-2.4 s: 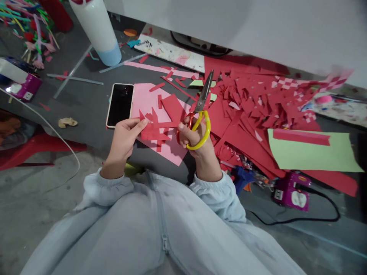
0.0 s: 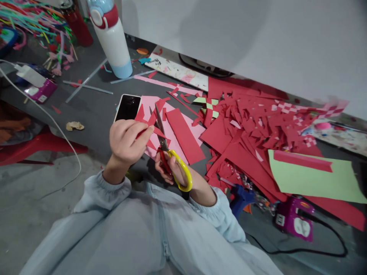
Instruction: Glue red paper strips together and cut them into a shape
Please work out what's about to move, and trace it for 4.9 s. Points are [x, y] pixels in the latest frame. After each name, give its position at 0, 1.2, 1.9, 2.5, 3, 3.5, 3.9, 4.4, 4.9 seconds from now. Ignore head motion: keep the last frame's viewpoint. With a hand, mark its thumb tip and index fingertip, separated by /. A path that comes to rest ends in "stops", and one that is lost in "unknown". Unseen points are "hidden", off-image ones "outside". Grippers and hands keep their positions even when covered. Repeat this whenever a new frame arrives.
scissors with yellow and red handles: [165, 148] [165, 145] [164, 146] [163, 147] [164, 146] [164, 146] [163, 146] [164, 146] [191, 131]
left hand: [147, 134]/[156, 132] [156, 137]/[161, 135] [155, 136]/[162, 134] [152, 136]/[161, 132] [153, 137]/[165, 134] [154, 139]/[162, 135] [153, 137]/[164, 135] [154, 138]/[163, 136] [156, 130]/[150, 122]
right hand: [169, 156]/[157, 163] [168, 149]/[158, 161] [166, 153]/[159, 162] [165, 157]/[155, 166] [167, 154]/[157, 164] [168, 153]/[158, 164] [163, 154]/[160, 168] [163, 153]/[160, 171] [180, 135]/[179, 145]

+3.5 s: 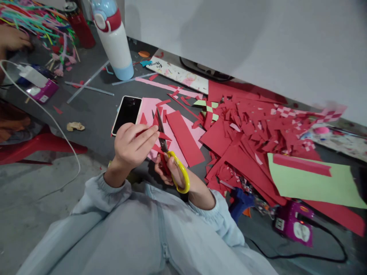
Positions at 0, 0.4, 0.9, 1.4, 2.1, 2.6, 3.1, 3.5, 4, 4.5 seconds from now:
scissors with yellow and red handles: [165, 148] [164, 148] [164, 148] [191, 133] [190, 131] [201, 128] [200, 127] [201, 127] [202, 128] [192, 127]
woven red paper star: [150, 132] [149, 132] [150, 132] [143, 129] [152, 130] [153, 136] [155, 137] [152, 134] [152, 132] [148, 129]
left hand: [154, 140]/[163, 137] [154, 139]/[164, 137] [155, 140]/[163, 138] [157, 132]/[151, 124] [153, 133]/[147, 121] [154, 137]/[155, 125] [155, 139]/[159, 131] [153, 132]/[154, 136] [151, 143]/[151, 139] [151, 144]/[155, 139]
right hand: [168, 155]/[158, 166] [164, 155]/[160, 170] [164, 154]/[160, 173] [180, 138]/[179, 147] [167, 149]/[180, 145] [173, 143]/[184, 143] [173, 143]/[183, 141] [173, 145]/[186, 142] [175, 143]/[186, 142] [172, 143]/[183, 143]

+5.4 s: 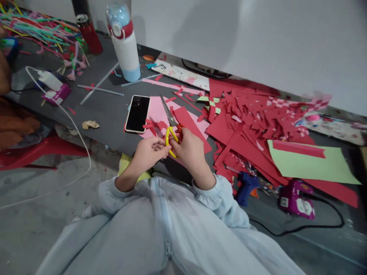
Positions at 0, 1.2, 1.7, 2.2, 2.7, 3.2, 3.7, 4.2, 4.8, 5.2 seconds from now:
scissors with yellow and red handles: [173, 125] [109, 91] stops
woven red paper piece with long strips: [173, 142] [173, 142] [173, 142] [173, 142] [173, 142] [173, 142] [173, 140] [179, 147] [184, 153] [184, 160]
left hand: [175, 149]/[168, 148] [105, 103]/[104, 103] [107, 112]/[108, 108] [161, 143]/[166, 137] [167, 138]/[173, 129] [160, 139]/[166, 133] [158, 146]/[163, 144] [171, 143]/[171, 141] [183, 158]/[176, 159] [179, 164]/[174, 169]
right hand: [171, 138]/[176, 134] [173, 136]/[170, 129] [192, 138]/[186, 141] [182, 154]/[179, 148] [180, 155]/[177, 147] [183, 154]/[178, 147] [181, 137]/[182, 141] [190, 143]/[191, 149] [201, 153]/[199, 164] [196, 163]/[197, 169]

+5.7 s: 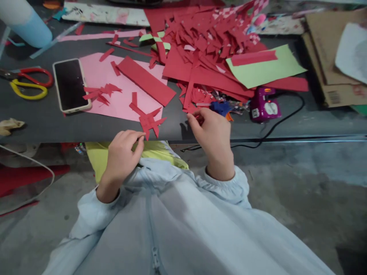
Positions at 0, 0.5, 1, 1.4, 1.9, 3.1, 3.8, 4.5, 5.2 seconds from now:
blue hot glue gun: [220, 108] [220, 108] [225, 110] [240, 112] [220, 125] [185, 134] [176, 133] stops
left hand: [142, 139]/[146, 137] [159, 144]/[162, 142] [158, 147]/[163, 145] [157, 145]/[161, 143] [149, 141]/[146, 130] [147, 127]/[144, 129] stops
right hand: [189, 116]/[191, 119] [212, 119]/[228, 118] [216, 117]/[226, 117] [226, 122]/[230, 118] [204, 137]/[207, 138] [181, 153]/[179, 152] [175, 150]/[181, 160] [176, 151]/[184, 164] [175, 148]/[182, 160]

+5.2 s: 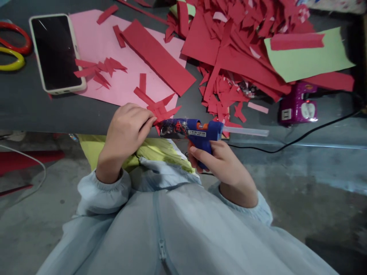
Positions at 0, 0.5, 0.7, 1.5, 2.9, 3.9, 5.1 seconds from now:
blue hot glue gun: [197, 131] [200, 134] [198, 133] [227, 129] [237, 125] [215, 130] [211, 131]
left hand: [154, 120]/[154, 122] [154, 120]/[154, 122] [154, 120]/[153, 122] [156, 138]/[158, 131] [169, 133]/[165, 115] [166, 118]/[162, 119] [168, 116]/[163, 120]
right hand: [188, 150]/[195, 164] [190, 152]/[196, 161] [190, 151]/[195, 160] [208, 148]/[216, 159] [219, 144]/[216, 148] [205, 146]/[204, 155] [202, 148]/[211, 163]

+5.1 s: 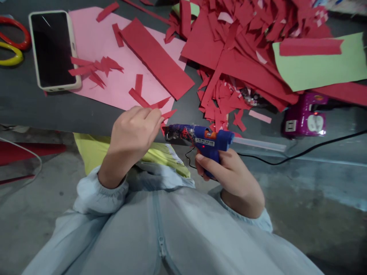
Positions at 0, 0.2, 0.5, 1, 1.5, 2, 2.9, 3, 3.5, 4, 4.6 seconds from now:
blue hot glue gun: [205, 139] [204, 137] [206, 139] [205, 141] [210, 142] [239, 134] [235, 132] [234, 132] [232, 132] stops
left hand: [160, 121]/[156, 124] [161, 121]/[156, 124] [161, 121]/[156, 124] [160, 121]/[155, 124] [159, 124]/[158, 125] [156, 131]/[160, 128] [154, 136]/[161, 130] [152, 135]/[163, 126] [151, 135]/[159, 131] [153, 132]/[162, 124] [145, 138]/[159, 126]
right hand: [194, 156]/[202, 172] [193, 155]/[201, 172] [193, 155]/[203, 172] [195, 158]/[203, 171] [199, 160]/[203, 170] [218, 150]/[216, 155] [215, 149]/[213, 154] [214, 149]/[212, 154] stops

